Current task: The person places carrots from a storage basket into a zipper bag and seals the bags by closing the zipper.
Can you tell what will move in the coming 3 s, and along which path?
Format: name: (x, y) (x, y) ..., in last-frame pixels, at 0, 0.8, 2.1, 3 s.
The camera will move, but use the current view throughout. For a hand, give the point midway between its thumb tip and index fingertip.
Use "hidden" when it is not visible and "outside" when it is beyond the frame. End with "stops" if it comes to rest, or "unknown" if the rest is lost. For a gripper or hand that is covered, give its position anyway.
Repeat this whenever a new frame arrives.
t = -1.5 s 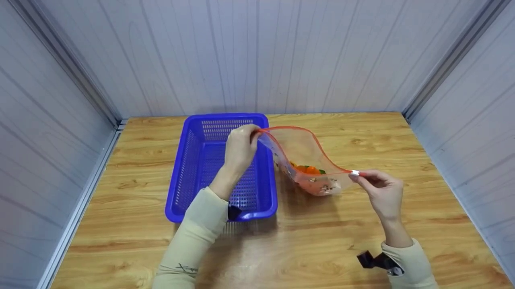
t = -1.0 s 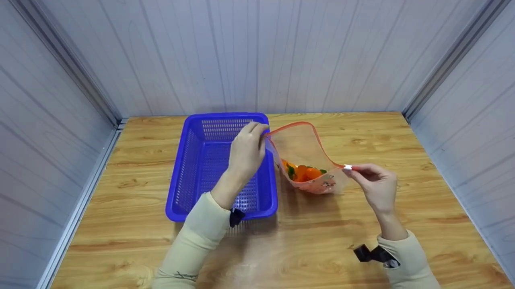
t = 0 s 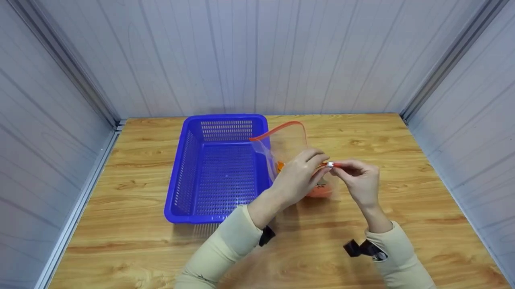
clear zipper bag with red seal: (292, 156) (289, 157) (309, 171) (314, 168)
left hand: (326, 162) (326, 167) (293, 149) (262, 141)
right hand: (330, 164) (328, 166) (352, 155) (364, 148)

